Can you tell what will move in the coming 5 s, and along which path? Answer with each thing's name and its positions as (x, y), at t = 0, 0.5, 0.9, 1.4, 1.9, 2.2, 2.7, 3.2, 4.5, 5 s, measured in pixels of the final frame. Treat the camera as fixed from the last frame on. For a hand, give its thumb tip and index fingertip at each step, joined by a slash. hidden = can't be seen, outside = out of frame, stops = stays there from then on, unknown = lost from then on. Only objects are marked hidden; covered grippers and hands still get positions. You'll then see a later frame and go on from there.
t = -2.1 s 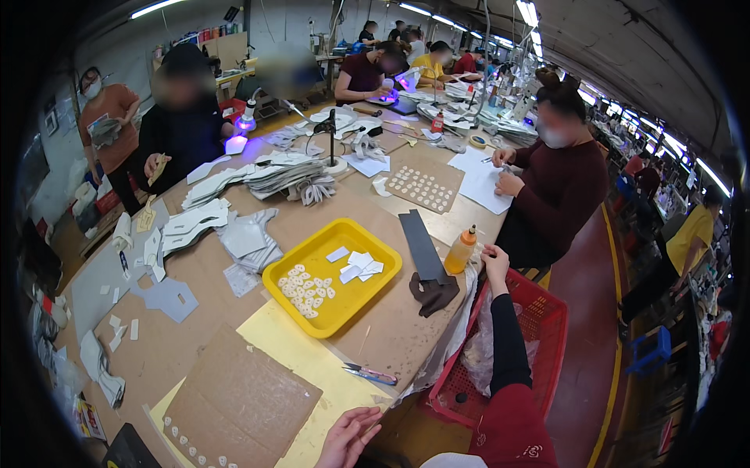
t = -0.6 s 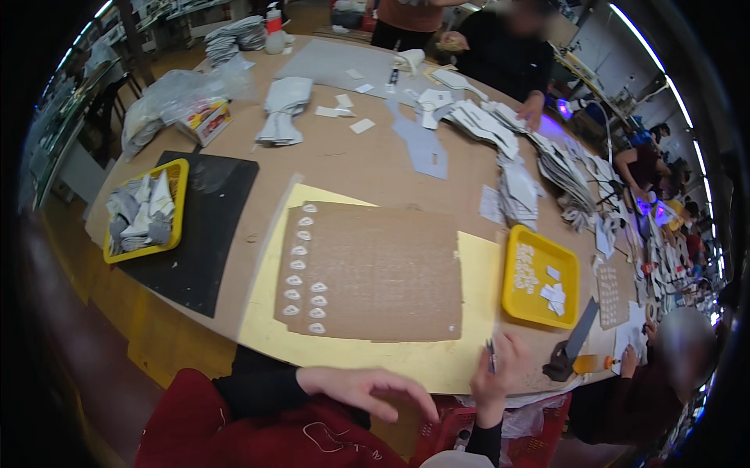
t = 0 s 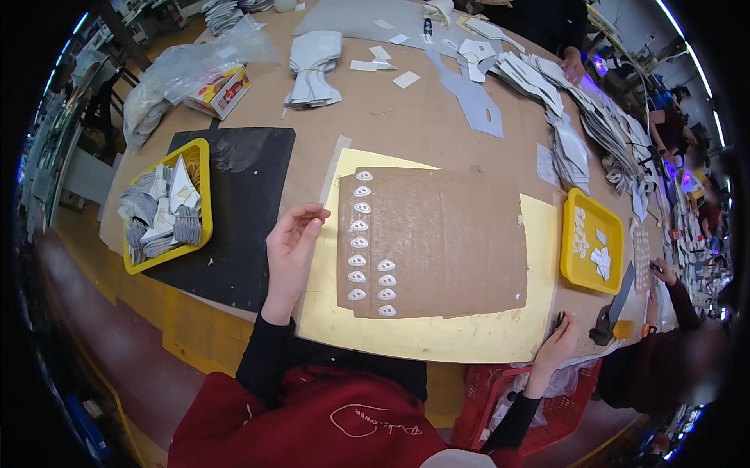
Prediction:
thread snips: (559, 322) (422, 275) (418, 277) (418, 276) (413, 272) (426, 276) (423, 272) (421, 272) (413, 263) (411, 264)
left hand: (319, 221)/(323, 209) (390, 260)/(397, 254) (374, 263)/(377, 259) (377, 277)/(379, 260) (380, 269)/(380, 252) (379, 266)/(378, 260) (367, 231)/(375, 222) (383, 257)/(390, 245) (372, 266)/(375, 240) (372, 265)/(376, 240)
right hand: (563, 319)/(567, 311) (421, 273)/(420, 266) (405, 271)/(407, 265) (405, 270)/(406, 263) (399, 267)/(399, 261) (411, 271)/(409, 264) (412, 268)/(411, 264) (411, 267)/(410, 263) (400, 258)/(400, 252) (400, 257)/(400, 251)

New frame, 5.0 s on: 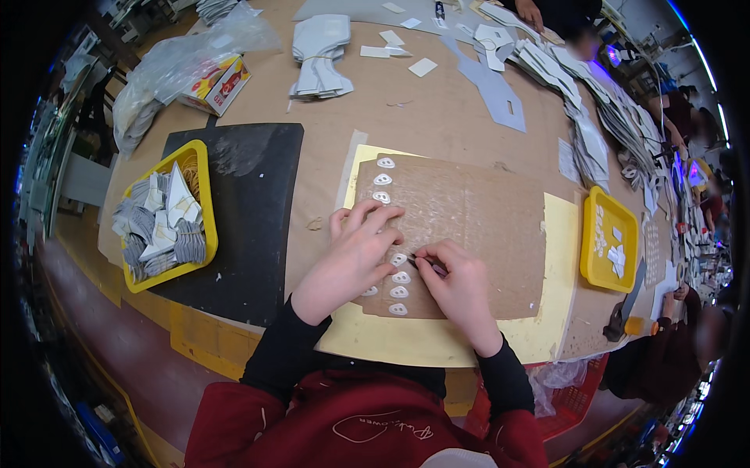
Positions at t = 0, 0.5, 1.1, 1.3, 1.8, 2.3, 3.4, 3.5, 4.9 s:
thread snips: (430, 264) (432, 266) (432, 267) (433, 265) (435, 263) (462, 265) (436, 285) (437, 285) (434, 297)
small white triangular piece: (398, 259) (399, 259) (360, 231) (352, 232) hidden hidden hidden hidden hidden
small white triangular piece: (401, 277) (401, 277) (401, 277) (401, 277) (401, 277) (401, 277) (403, 260) (405, 254) hidden
left hand: (392, 271)/(397, 245) (393, 260)/(391, 254) (358, 211)/(367, 182) (358, 208)/(370, 185) (376, 204)/(386, 198) (391, 221)/(396, 219) (399, 269)/(400, 256) (401, 265)/(403, 254) (394, 285)/(400, 266)
right hand: (422, 262)/(422, 255) (423, 265)/(423, 259) (422, 265)/(422, 259) (425, 261)/(426, 256) (429, 259)/(430, 253) (455, 266)/(458, 251) (425, 285)/(431, 273) (426, 285)/(432, 274) (424, 298)/(428, 286)

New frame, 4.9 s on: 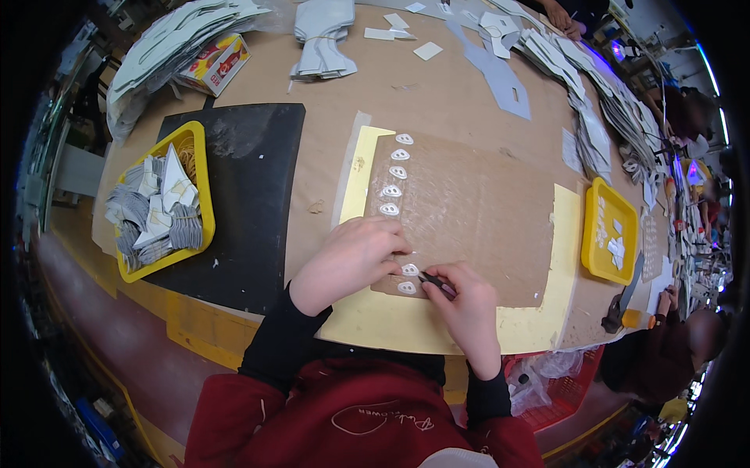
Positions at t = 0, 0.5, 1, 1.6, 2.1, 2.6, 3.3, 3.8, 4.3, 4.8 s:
thread snips: (438, 283) (438, 278) (442, 275) (440, 275) (450, 274) (453, 269) (504, 297) stops
small white triangular piece: (410, 270) (410, 270) (410, 270) (410, 270) (410, 270) (445, 261) (453, 273) (541, 321) (635, 364) (632, 312)
left hand: (398, 270)/(404, 251) (403, 276)/(404, 257) (416, 268)/(424, 246) (424, 272)/(427, 255) (428, 267)/(428, 253) (434, 258)/(430, 244) (416, 261)/(428, 232) (490, 301)/(503, 286) (496, 265)/(514, 263) (423, 227)/(435, 198)
right hand: (428, 284)/(432, 272) (426, 278)/(431, 267) (434, 274)/(437, 267) (447, 274)/(447, 267) (450, 273)/(451, 268) (455, 271)/(458, 266) (453, 300)/(462, 282) (517, 315)/(518, 302) (624, 359)/(627, 356) (624, 306)/(623, 305)

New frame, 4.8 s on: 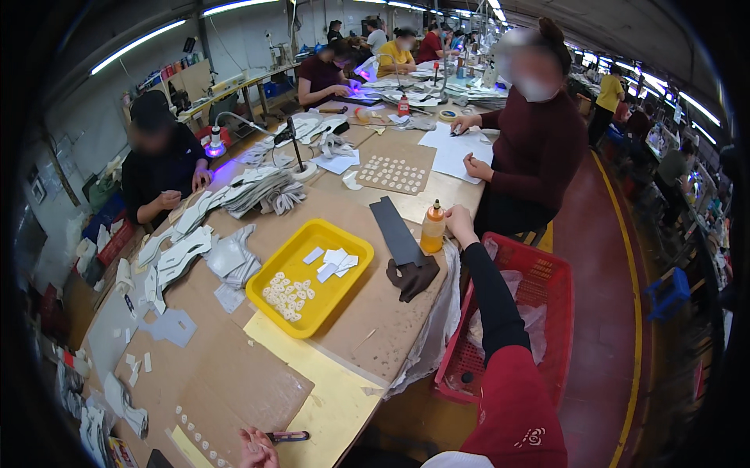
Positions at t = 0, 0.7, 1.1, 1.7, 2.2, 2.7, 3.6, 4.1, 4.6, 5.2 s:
left hand: (252, 437)/(242, 415) (260, 436)/(249, 414) (263, 436)/(251, 413) (338, 433)/(314, 401) (329, 418)/(317, 390) (338, 428)/(330, 407) (339, 422)/(336, 410) (345, 421)/(344, 408) (333, 419)/(345, 407) (315, 405)/(341, 389)
right hand: (446, 217)/(446, 217) (442, 220)/(444, 221) (456, 203)/(454, 201) (357, 435)/(341, 420) (360, 433)/(349, 429) (421, 363)/(422, 362) (434, 208)/(433, 207) (437, 211)/(434, 204) (493, 187)/(495, 181) (361, 428)/(342, 425)

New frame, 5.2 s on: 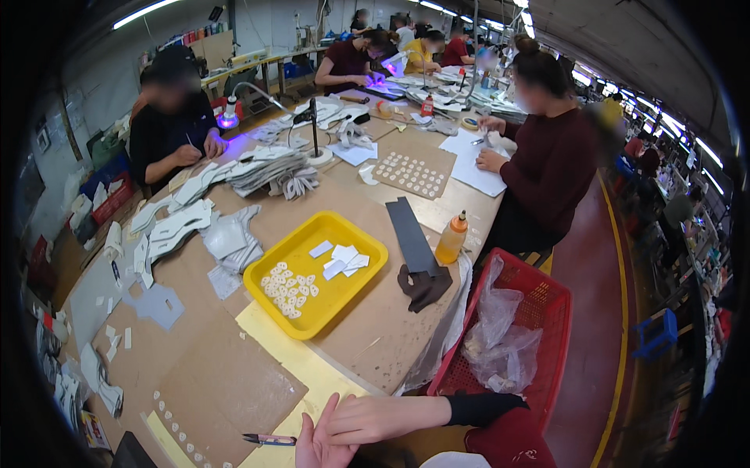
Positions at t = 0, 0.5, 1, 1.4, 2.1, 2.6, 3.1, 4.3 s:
brown cardboard sheet with small white pieces: (226, 398) (226, 398) (226, 398) (226, 398) (226, 398) (226, 398) (237, 387) (362, 406)
left hand: (303, 409)/(333, 395) (334, 422)/(348, 412) (331, 420)/(347, 413) (338, 424)/(351, 416) (360, 429)/(376, 410) (217, 460)/(193, 452) (197, 455)/(199, 439) (154, 464)/(160, 440)
right hand: (353, 440)/(335, 437) (504, 194)/(504, 188) (443, 215)/(436, 213) (446, 209)/(439, 196) (523, 251)/(529, 239) (302, 428)/(283, 404) (307, 420)/(295, 401) (513, 370)/(500, 348)

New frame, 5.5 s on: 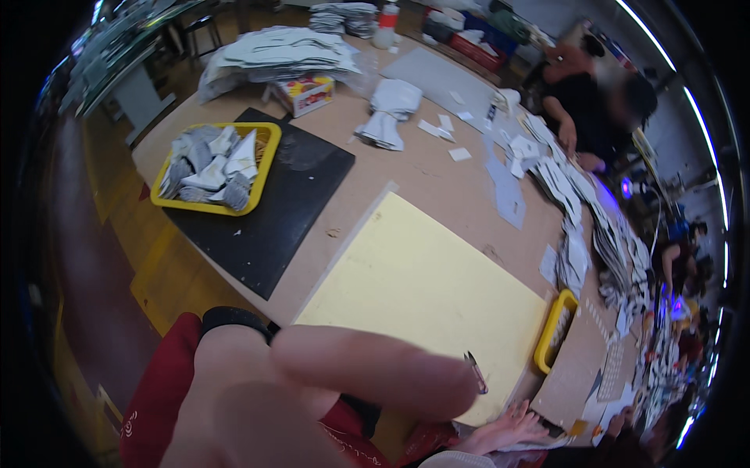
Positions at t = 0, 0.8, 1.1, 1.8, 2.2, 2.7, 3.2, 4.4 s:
large stack of white shoe upper panels: (281, 54) (281, 54) (281, 54) (287, 52) (286, 54) (294, 53) outside (414, 312)
left hand: outside (201, 191)/(170, 172) (250, 220)/(238, 170) (282, 57)/(264, 64) (271, 69)/(266, 59) (269, 44)/(268, 47) outside (419, 281)/(418, 248)
right hand: (537, 412)/(550, 422) (503, 332)/(537, 318) (491, 345)/(524, 331) (482, 351)/(511, 336) (480, 341)/(507, 324) (478, 338)/(502, 320) (480, 350)/(503, 331) (475, 312)/(501, 285)

